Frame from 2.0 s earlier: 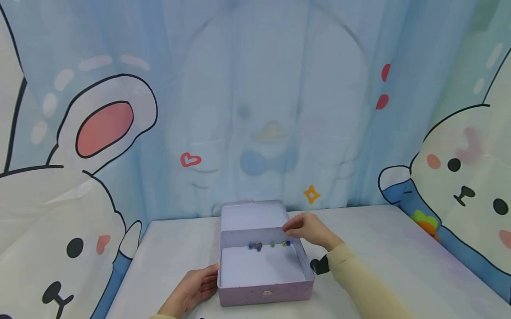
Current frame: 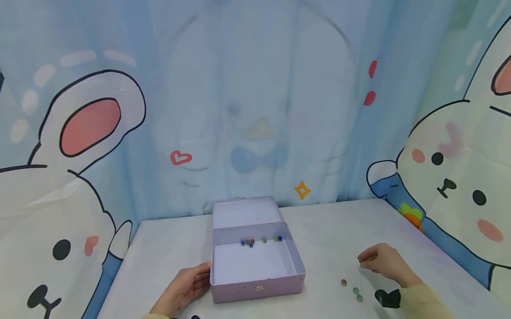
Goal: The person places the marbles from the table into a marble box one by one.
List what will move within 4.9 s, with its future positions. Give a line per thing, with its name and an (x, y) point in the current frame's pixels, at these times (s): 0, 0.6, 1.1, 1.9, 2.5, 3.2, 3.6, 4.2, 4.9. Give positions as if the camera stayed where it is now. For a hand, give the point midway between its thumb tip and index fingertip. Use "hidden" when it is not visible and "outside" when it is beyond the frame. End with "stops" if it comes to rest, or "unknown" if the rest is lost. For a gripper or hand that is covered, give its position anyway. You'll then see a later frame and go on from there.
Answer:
green glass marble: (361, 265) (290, 228) (266, 242) (259, 242) (254, 242) stops
brown glass marble: (343, 283) (343, 283) (343, 283) (343, 283) (343, 283) (343, 283) (344, 282) (342, 255) (266, 245)
right hand: (368, 258) (304, 225) (282, 241) (277, 241) (322, 226) (352, 273) (353, 274) (349, 248) (280, 243)

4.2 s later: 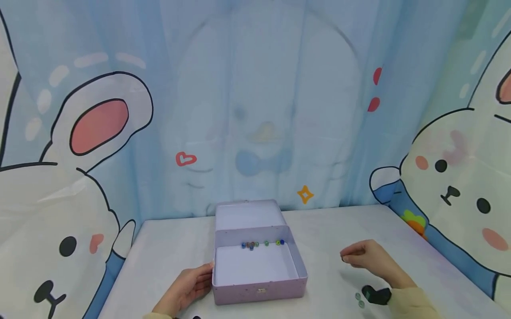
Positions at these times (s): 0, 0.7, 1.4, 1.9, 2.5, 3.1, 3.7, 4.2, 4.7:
brown glass marble: (344, 260) (268, 247) (254, 247) stops
pale green glass marble: (358, 296) (358, 296) (358, 296) (358, 296) (358, 296) (357, 296) (352, 275) (276, 246) (270, 250)
right hand: (352, 253) (282, 246) (284, 241) (327, 232) (366, 282) (364, 289) (359, 267) (288, 241) (285, 248)

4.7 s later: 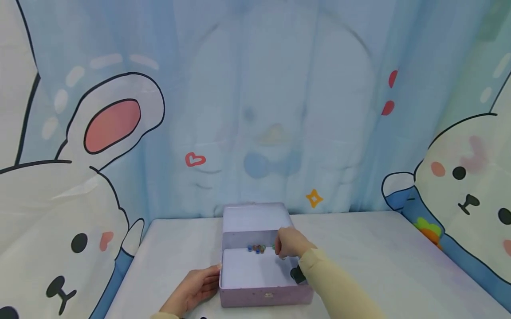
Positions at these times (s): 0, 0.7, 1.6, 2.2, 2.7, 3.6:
pale green glass marble: (279, 255) (254, 253) stops
pale green glass marble: (372, 314) (372, 314) (372, 314) (369, 316) (366, 278) (277, 256)
right hand: (293, 252) (304, 236) (380, 296) (378, 309) (373, 271) (290, 252)

